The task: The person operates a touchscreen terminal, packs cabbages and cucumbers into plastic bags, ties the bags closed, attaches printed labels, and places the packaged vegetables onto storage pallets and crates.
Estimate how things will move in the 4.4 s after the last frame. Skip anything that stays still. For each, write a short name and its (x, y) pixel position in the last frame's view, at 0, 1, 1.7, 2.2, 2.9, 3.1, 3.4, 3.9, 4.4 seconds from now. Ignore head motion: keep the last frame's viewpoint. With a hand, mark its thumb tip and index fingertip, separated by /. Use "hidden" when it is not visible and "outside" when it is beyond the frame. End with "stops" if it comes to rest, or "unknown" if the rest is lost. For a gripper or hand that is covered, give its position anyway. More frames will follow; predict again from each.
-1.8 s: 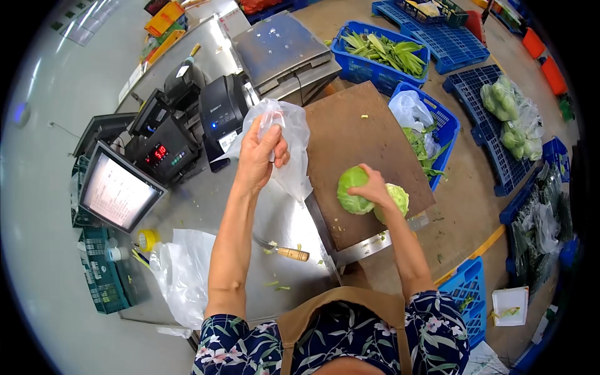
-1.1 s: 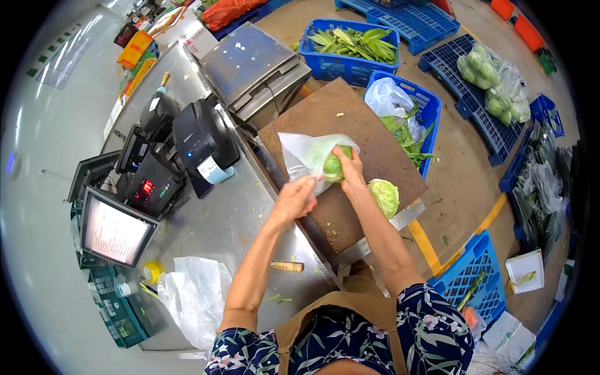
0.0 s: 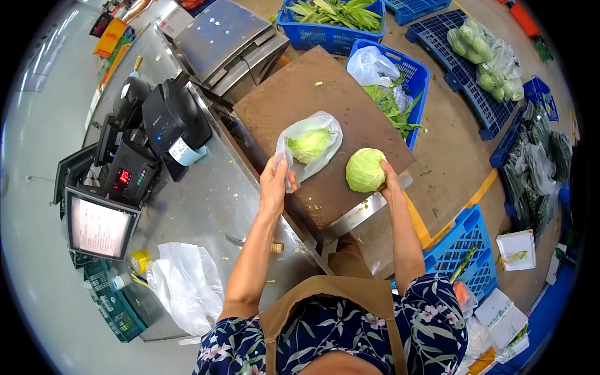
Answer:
small clear plastic bag: (309, 147) (287, 138) (290, 145) (308, 131) (323, 135) (329, 137) (327, 144) (332, 146) (337, 152)
green cabbage: (310, 145) hidden (298, 137) (318, 129) (336, 142) (331, 152) (340, 147) (345, 137) (348, 136)
pale green cabbage: (366, 171) (284, 139) (275, 155) (291, 143) (299, 135) (301, 134) (308, 143) (318, 155) (320, 155)
left hand: (285, 158)/(290, 157) (256, 140)/(252, 133) (270, 144)/(265, 136) (286, 150)/(277, 134) (300, 137)/(287, 125) (314, 133)/(299, 122) (306, 109)/(300, 106) (304, 139)/(302, 135) (285, 132)/(297, 131)
right hand: (383, 160)/(376, 159) (282, 149)/(304, 125) (311, 120)/(320, 110) (336, 108)/(332, 105) (329, 142)/(325, 137) (336, 160)/(331, 152) (374, 172)/(370, 163) (356, 136)/(360, 136) (388, 112)/(385, 116)

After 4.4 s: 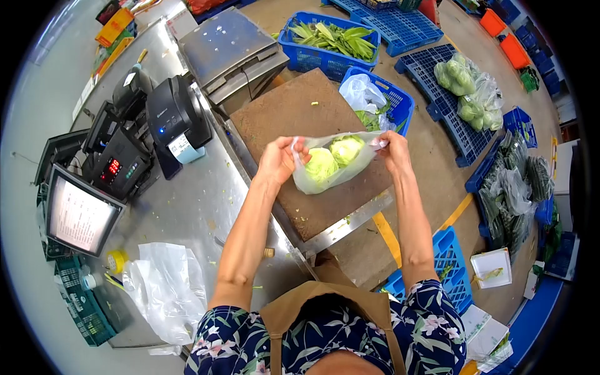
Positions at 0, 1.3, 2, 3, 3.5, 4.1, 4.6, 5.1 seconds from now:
small clear plastic bag: (335, 163) (327, 166) (325, 168) (325, 167) (326, 166) (326, 170) (324, 170) (330, 170)
pale green cabbage: (320, 165) (312, 179) stops
left hand: (290, 140)/(301, 141) (320, 158)/(323, 153) (309, 156)/(310, 158) (317, 165)/(322, 162) (318, 166)/(317, 167) (312, 154)/(308, 158) (310, 157)/(314, 154) (324, 157)/(324, 157)
right hand: (381, 132)/(379, 135) (327, 158)/(321, 153) (328, 161)/(325, 164) (323, 162)/(316, 159) (323, 171)/(321, 162) (319, 182)/(322, 179) (320, 173)/(325, 177) (315, 177)/(316, 177)

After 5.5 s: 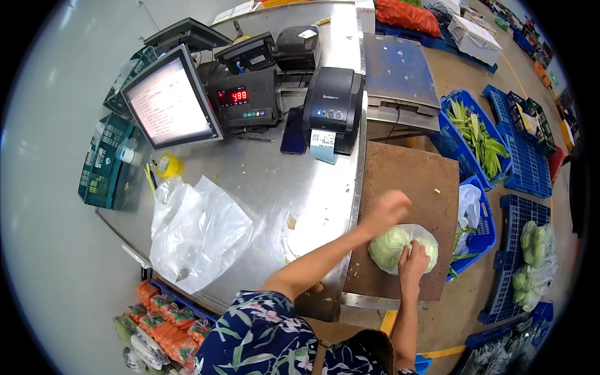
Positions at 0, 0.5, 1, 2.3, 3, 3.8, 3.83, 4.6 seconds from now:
green cabbage: (423, 251) (424, 250) (424, 250) (424, 250) (424, 250) (427, 256) (427, 256) (419, 273)
white printed label: (322, 139) (322, 139) (315, 135) (316, 133) (411, 207) (423, 249) (423, 248) hidden
left hand: (403, 211)/(406, 203) (316, 154)/(314, 146) (314, 141)/(315, 133) (314, 143)/(315, 135) (302, 165)/(298, 157) (406, 261)/(416, 249) (406, 260)/(416, 250) (398, 282)/(394, 273)
right hand: (408, 248)/(412, 244) (329, 161)/(330, 150) (312, 133)/(312, 130) (312, 138)/(318, 138) (425, 207)/(426, 205) (437, 261)/(450, 254) (433, 261)/(445, 254) outside

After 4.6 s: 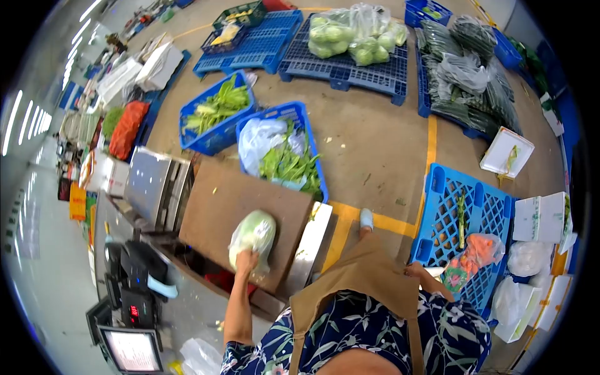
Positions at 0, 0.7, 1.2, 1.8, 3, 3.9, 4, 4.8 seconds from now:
small clear plastic bag: (253, 241) (317, 151) (351, 66) (363, 11) hidden hidden hidden hidden
green cabbage: (258, 230) (334, 123) (362, 47) outside hidden hidden hidden hidden
pale green cabbage: (247, 254) (316, 157) (341, 61) (358, 4) hidden hidden hidden hidden
large translucent plastic bag: (202, 358) (202, 358) (202, 358) (202, 358) (202, 358) (202, 358) (202, 358) (217, 370)
left hand: (257, 253)/(252, 253) (322, 130)/(318, 141) (355, 49)/(348, 49) (366, 5)/(366, 6) (412, 161)/(410, 165) (428, 269)/(428, 266) (424, 290)/(424, 287) outside
right hand: (405, 270)/(404, 272) (422, 123)/(420, 125) (444, 139)/(442, 139) (427, 50)/(426, 53) (369, 89)/(370, 91) (322, 342)/(319, 344) (306, 362)/(303, 362) outside

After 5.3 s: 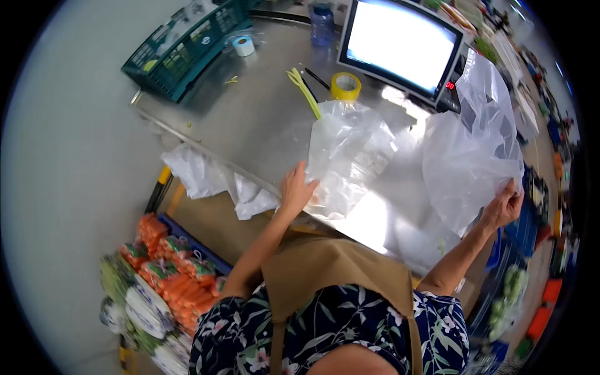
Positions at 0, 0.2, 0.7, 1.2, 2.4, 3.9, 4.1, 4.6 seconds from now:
large translucent plastic bag: (472, 150) (441, 180) (422, 195) (418, 199) stops
crumpled clear plastic bag: (347, 157) (347, 157) (340, 154) (345, 163) (366, 142) stops
left hand: (315, 182)/(305, 167) (309, 151)/(306, 150) (336, 160)/(327, 145) (345, 171)/(349, 172) (349, 155)/(345, 161) (353, 161)/(349, 171) (372, 166)/(368, 176) (371, 154)/(380, 167)
right hand: (510, 181)/(511, 176) (486, 189)/(492, 185) (440, 188)/(448, 183) (389, 174)/(394, 162) (250, 113)/(245, 111) (251, 124)/(245, 120) (239, 124)/(232, 120) (236, 117)/(227, 110)

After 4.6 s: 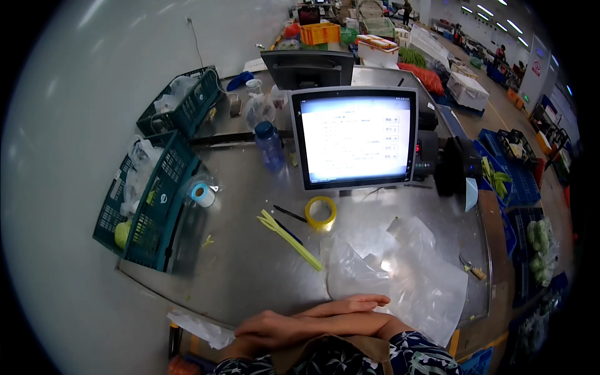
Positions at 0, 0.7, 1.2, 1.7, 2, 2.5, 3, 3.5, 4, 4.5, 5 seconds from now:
left hand: (377, 305)/(388, 304) (355, 321)/(375, 324) (262, 264)/(263, 262) (245, 246)/(234, 243) stops
right hand: (249, 338)/(237, 334) (231, 353)/(224, 350) (324, 311)/(320, 307) (414, 223)/(415, 214) (410, 189)/(420, 173) (410, 139)/(417, 123) (411, 132)/(417, 112) (417, 132)/(421, 112) (415, 141)/(421, 122) (410, 135)/(413, 116) (373, 161)/(372, 142)

